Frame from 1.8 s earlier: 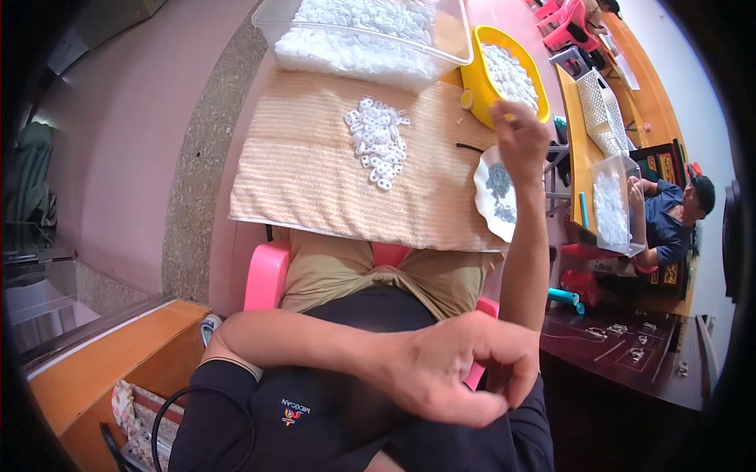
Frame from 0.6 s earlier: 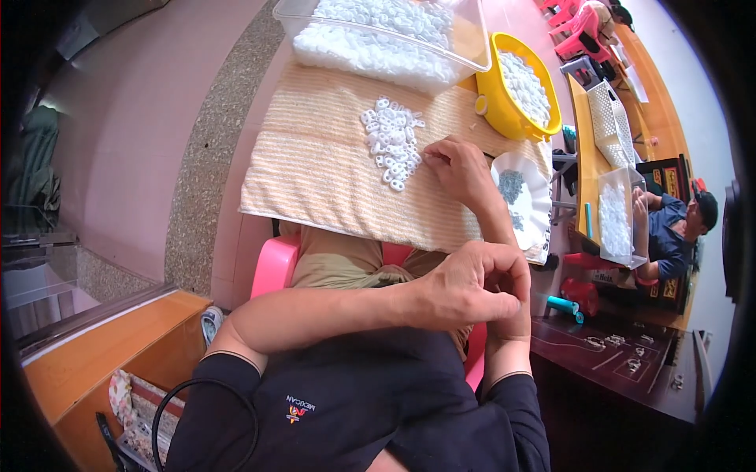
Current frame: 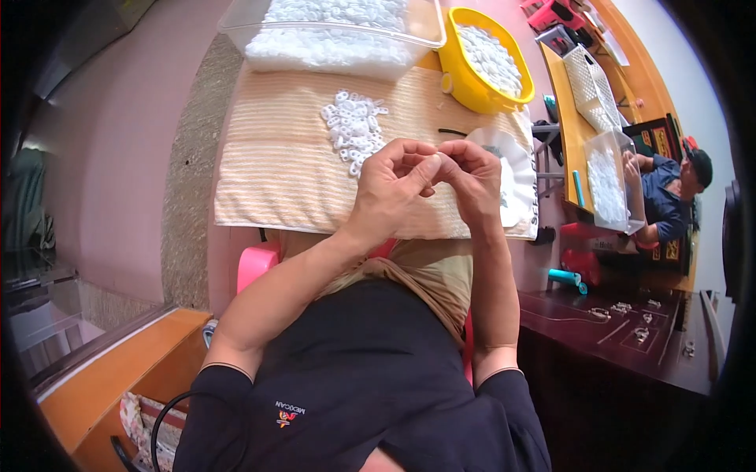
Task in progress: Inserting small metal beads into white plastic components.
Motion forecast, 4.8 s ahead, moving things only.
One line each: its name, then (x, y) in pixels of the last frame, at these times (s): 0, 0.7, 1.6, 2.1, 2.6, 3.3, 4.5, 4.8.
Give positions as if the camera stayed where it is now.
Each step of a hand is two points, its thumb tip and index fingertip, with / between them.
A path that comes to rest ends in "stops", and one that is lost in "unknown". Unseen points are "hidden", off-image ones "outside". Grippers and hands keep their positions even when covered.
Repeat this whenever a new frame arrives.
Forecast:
small white plastic component: (437, 155) (433, 165) (426, 174) (426, 174) (426, 173) (432, 176) stops
tiny metal bead: hidden hidden hidden hidden hidden (468, 174) (441, 183) (433, 186)
left hand: (435, 158)/(435, 154) (427, 167)/(431, 166) (425, 177)/(426, 170) (425, 177)/(425, 171) (425, 177)/(426, 169) (429, 180)/(430, 175) (428, 186)/(425, 180) (423, 187)/(421, 179)
right hand: (438, 156)/(436, 152) (437, 177)/(435, 167) (492, 185)/(494, 173) (489, 184)/(488, 175) (490, 185)/(488, 176) (469, 177)/(468, 175) (437, 184)/(430, 188) (437, 183)/(429, 185)

